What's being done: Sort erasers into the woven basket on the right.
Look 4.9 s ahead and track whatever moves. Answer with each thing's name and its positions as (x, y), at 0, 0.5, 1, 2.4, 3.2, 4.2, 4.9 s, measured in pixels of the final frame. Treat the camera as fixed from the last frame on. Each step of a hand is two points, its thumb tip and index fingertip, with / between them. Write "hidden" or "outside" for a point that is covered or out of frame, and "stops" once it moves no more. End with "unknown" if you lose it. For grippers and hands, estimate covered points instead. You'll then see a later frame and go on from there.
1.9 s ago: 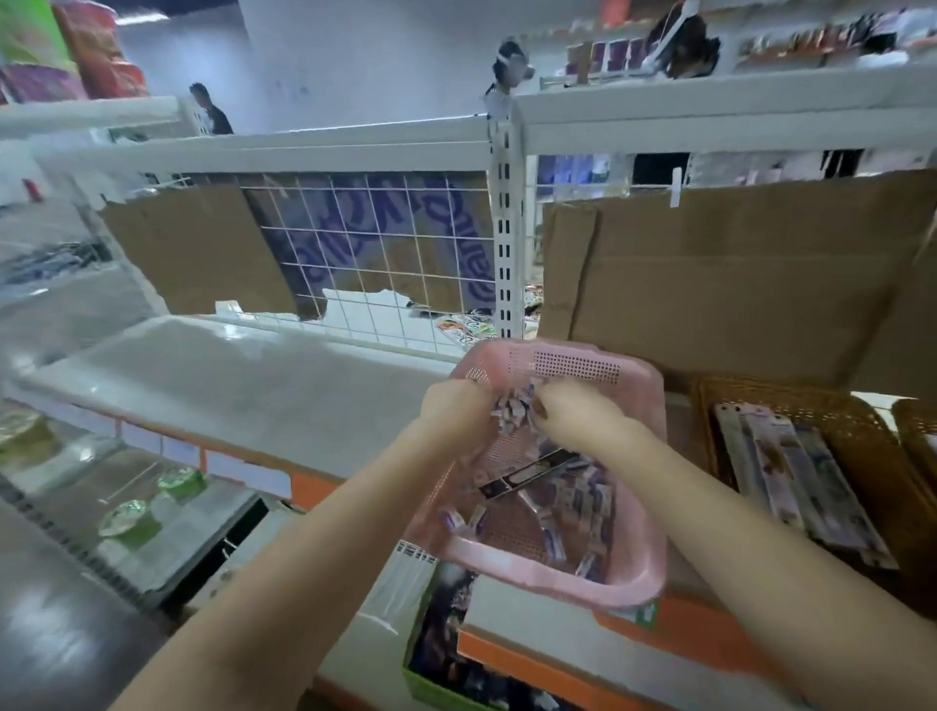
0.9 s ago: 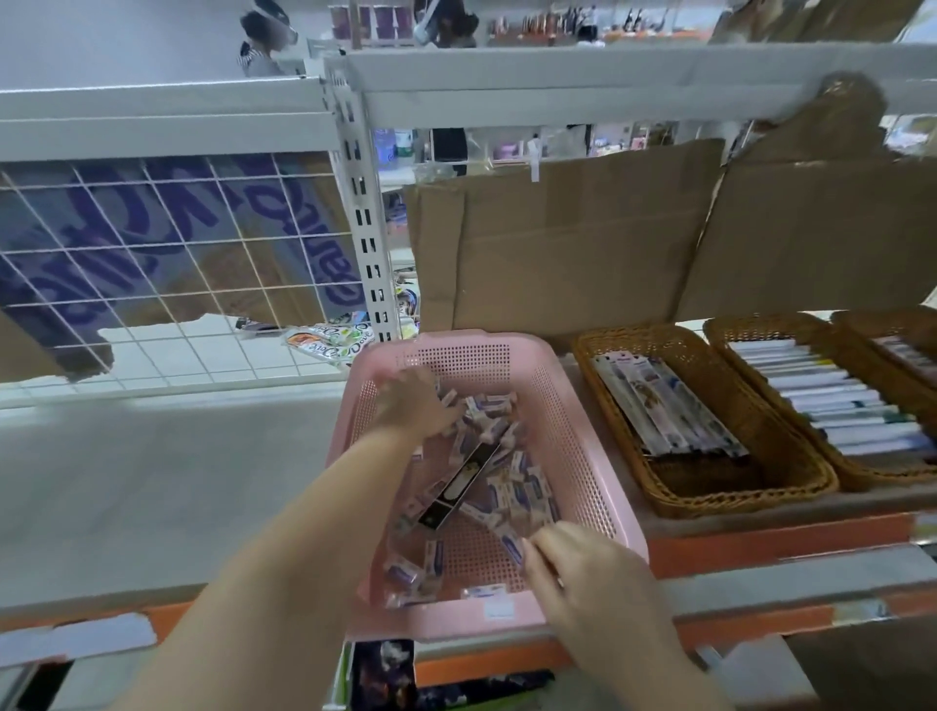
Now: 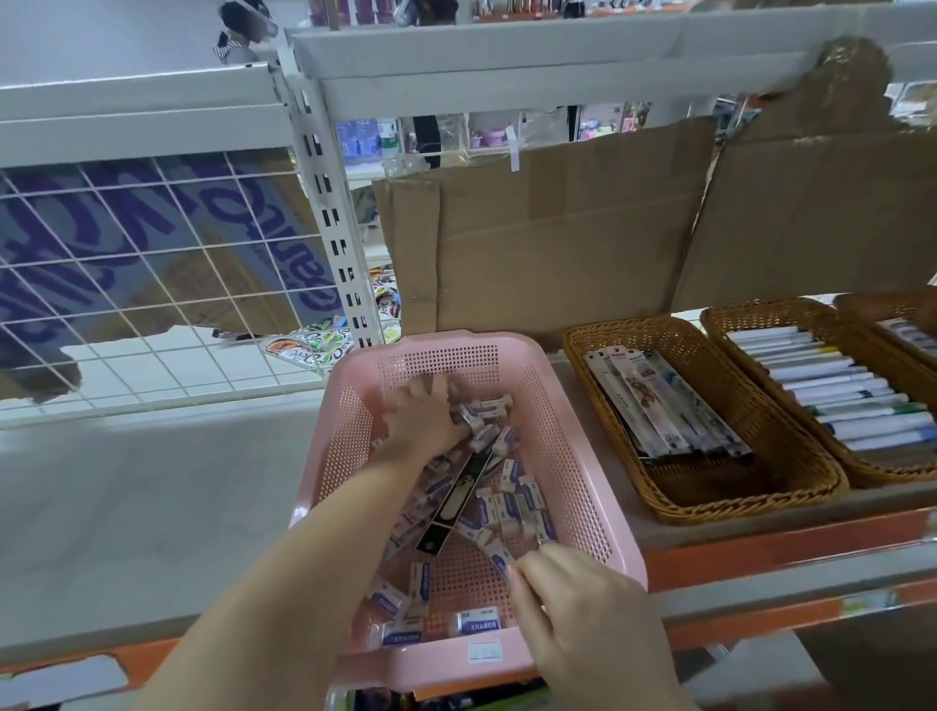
pink plastic basket: (463, 501) (461, 503) (463, 495) (461, 457) (461, 457) hidden hidden
handful of erasers: hidden hidden (446, 423) (498, 395) (925, 339) (911, 327) (916, 336)
left hand: (471, 426)/(442, 380) (457, 418)/(456, 380) (427, 424)/(452, 396) (481, 378)/(471, 380) (902, 325)/(873, 337) (911, 325)/(880, 320) (926, 348)/(892, 319)
right hand: (512, 564)/(525, 600) (510, 566)/(514, 597) (514, 565)/(518, 596) (595, 395)/(601, 401) outside outside (929, 319)/(912, 318)

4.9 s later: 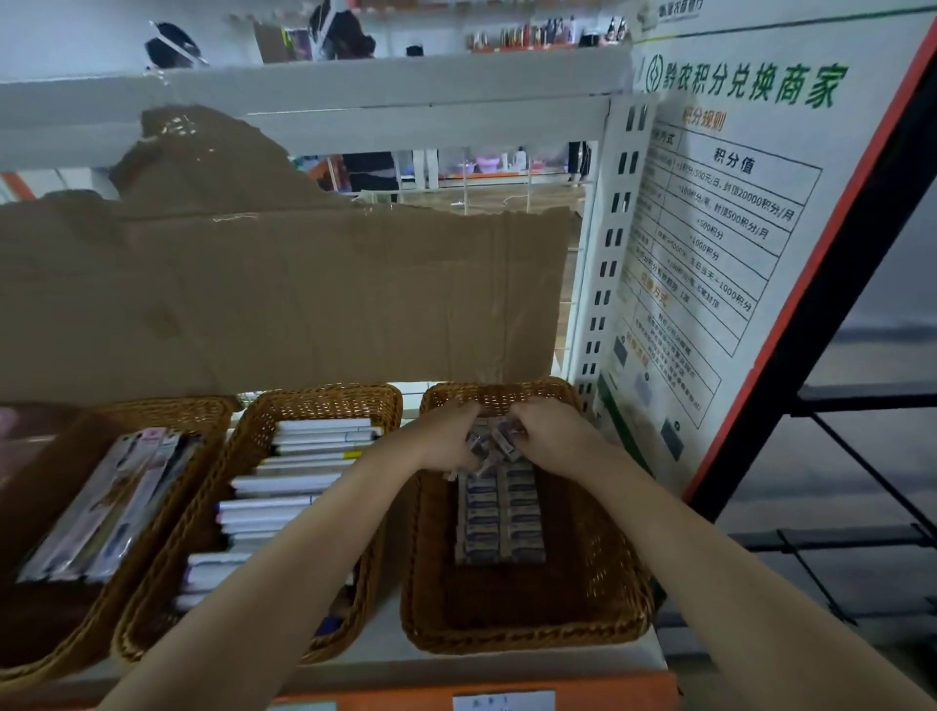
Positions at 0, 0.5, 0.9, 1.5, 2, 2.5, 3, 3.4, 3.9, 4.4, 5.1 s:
white and blue eraser: hidden hidden hidden (482, 447) (483, 542) (487, 569) (488, 565) (481, 569) stops
white and blue eraser: hidden hidden (504, 428) (531, 445) (532, 529) (531, 562) stops
white and blue eraser: hidden hidden hidden hidden hidden hidden hidden hidden hidden (493, 473) (488, 582)
white and blue eraser: hidden hidden hidden hidden hidden hidden hidden hidden (493, 439) (528, 461) (527, 574)
left hand: (483, 462)/(485, 419) (480, 454)/(473, 441) (486, 425)/(475, 420) (474, 457)/(482, 431) (495, 546)/(494, 519) (484, 568)/(489, 516) (492, 562)/(489, 524) (476, 471)/(469, 444) (477, 469)/(466, 452) (497, 474)/(496, 444) (493, 578)/(495, 551)
right hand: (509, 425)/(510, 419) (490, 433)/(500, 418) (504, 428)/(509, 417) (523, 461)/(528, 430) (528, 531)/(530, 508) (522, 555)/(529, 525) (520, 565)/(524, 523) (496, 471)/(499, 442) (489, 450)/(497, 434) (529, 450)/(534, 447) (523, 571)/(528, 545)

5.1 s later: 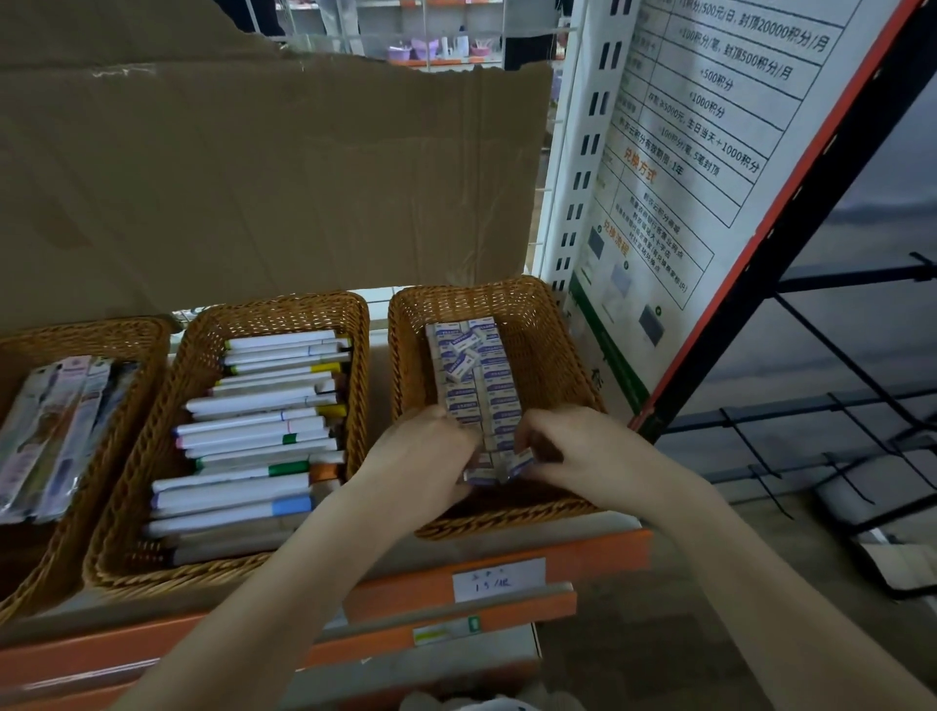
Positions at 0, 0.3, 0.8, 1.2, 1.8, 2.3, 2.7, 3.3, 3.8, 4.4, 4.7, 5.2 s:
white and blue eraser: hidden hidden hidden hidden (470, 364) (477, 361) (475, 384) (480, 448) (486, 490) (480, 498) stops
white and blue eraser: hidden hidden hidden hidden (478, 334) (509, 339) (505, 377) (532, 425) (535, 485) (534, 490) (526, 496) (521, 494)
left hand: (482, 471)/(481, 447) (479, 474)/(478, 445) (496, 466)/(482, 441) (475, 360)/(449, 351) (473, 368)/(468, 346) (474, 348)/(492, 330) (493, 383)/(485, 357) (488, 458)/(497, 430) (491, 493)/(510, 452) (482, 495)/(516, 460) (471, 491)/(507, 469) (478, 486)/(497, 470)
right hand: (512, 462)/(514, 439) (514, 464)/(516, 438) (514, 468)/(504, 434) (480, 342)/(471, 324) (477, 344)/(473, 324) (505, 327)/(485, 310) (499, 361)/(490, 348) (526, 428)/(517, 405) (529, 478)/(514, 458) (526, 481)/(508, 461) (529, 478)/(502, 459) (526, 474)/(499, 464)

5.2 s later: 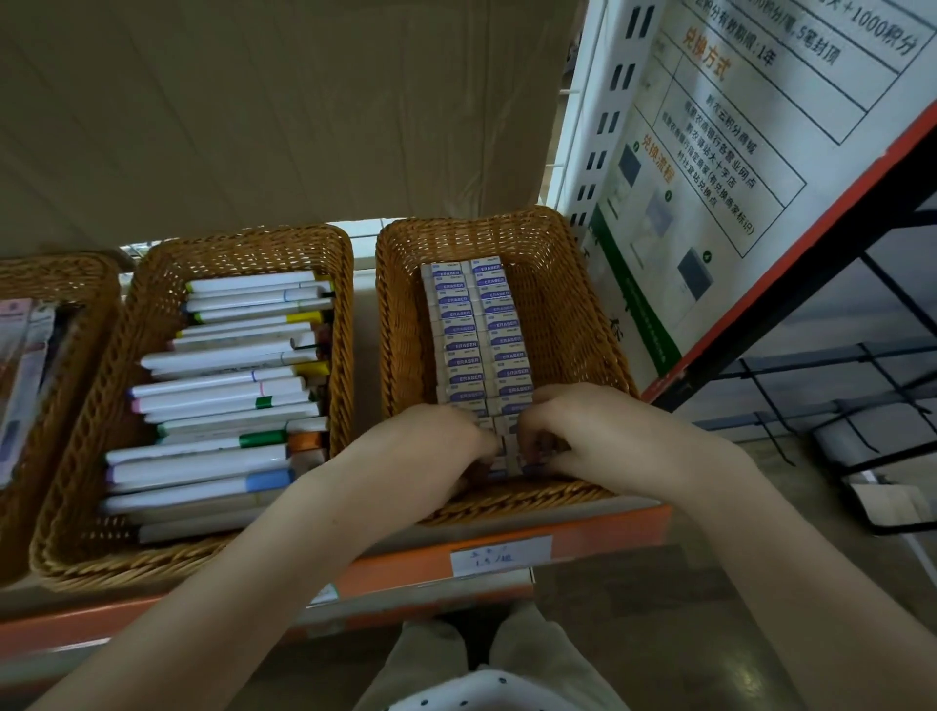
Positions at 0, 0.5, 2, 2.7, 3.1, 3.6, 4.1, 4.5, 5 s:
left hand: (479, 456)/(501, 435) (485, 390)/(483, 369) outside outside outside outside outside outside outside
right hand: (533, 443)/(503, 430) (537, 393)/(521, 378) outside outside outside outside outside outside outside

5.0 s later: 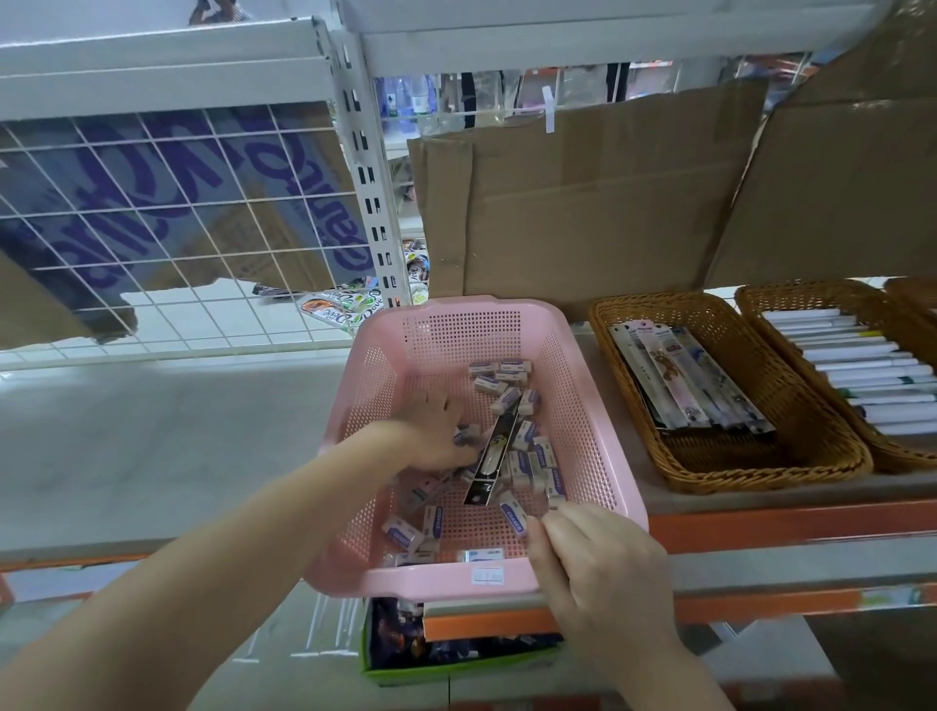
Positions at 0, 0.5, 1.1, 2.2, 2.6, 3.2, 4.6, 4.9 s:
pink plastic basket: (477, 449) (476, 448) (477, 448) (466, 472) (466, 472) (466, 472) hidden hidden
handful of erasers: hidden hidden (462, 432) (529, 397) (786, 368) hidden outside outside
left hand: (479, 450)/(456, 404) (456, 437)/(452, 406) (473, 431)/(455, 421) (533, 387)/(500, 405) (802, 367)/(747, 371) outside outside outside
right hand: (530, 514)/(539, 551) (537, 509)/(539, 551) (535, 514)/(550, 554) (618, 407)/(637, 434) (910, 363)/(926, 394) outside outside outside

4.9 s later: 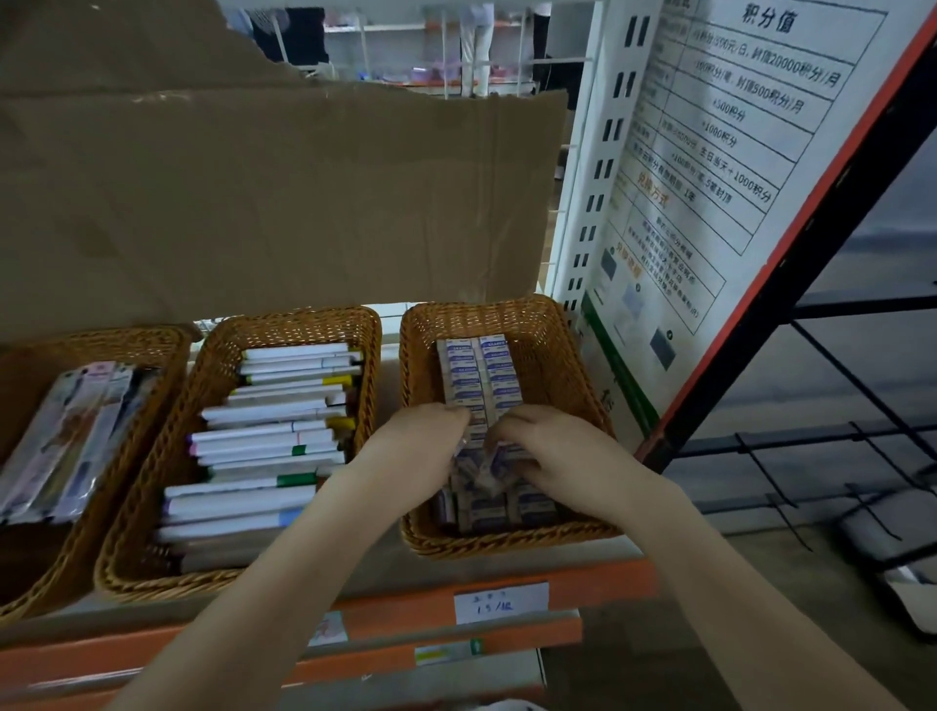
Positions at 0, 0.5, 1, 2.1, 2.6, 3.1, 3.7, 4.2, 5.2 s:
white and blue eraser: hidden (460, 405) (464, 338) (453, 338) (453, 338) (453, 338) (453, 338) (453, 338) hidden
white and blue eraser: hidden (504, 422) (494, 333) (488, 336) (488, 336) (488, 336) (488, 336) (488, 336) hidden
white and blue eraser: hidden hidden hidden hidden hidden (470, 484) (485, 439) (463, 376) (463, 341)
white and blue eraser: hidden hidden hidden hidden hidden (514, 470) (526, 422) (513, 376) (492, 338)
left hand: (453, 440)/(467, 420) (472, 418)/(468, 399) (468, 319)/(462, 319) (472, 387)/(482, 365) (486, 470)/(495, 444) (476, 480)/(472, 464) (484, 442)/(493, 420) (488, 383)/(484, 360) (464, 348)/(463, 332)
right hand: (513, 457)/(481, 435) (510, 426)/(495, 403) (503, 323)/(500, 316) (496, 371)/(488, 357) (504, 442)/(471, 436) (513, 472)/(486, 458) (525, 434)/(518, 412) (508, 386)/(509, 369) (490, 347)/(493, 334)

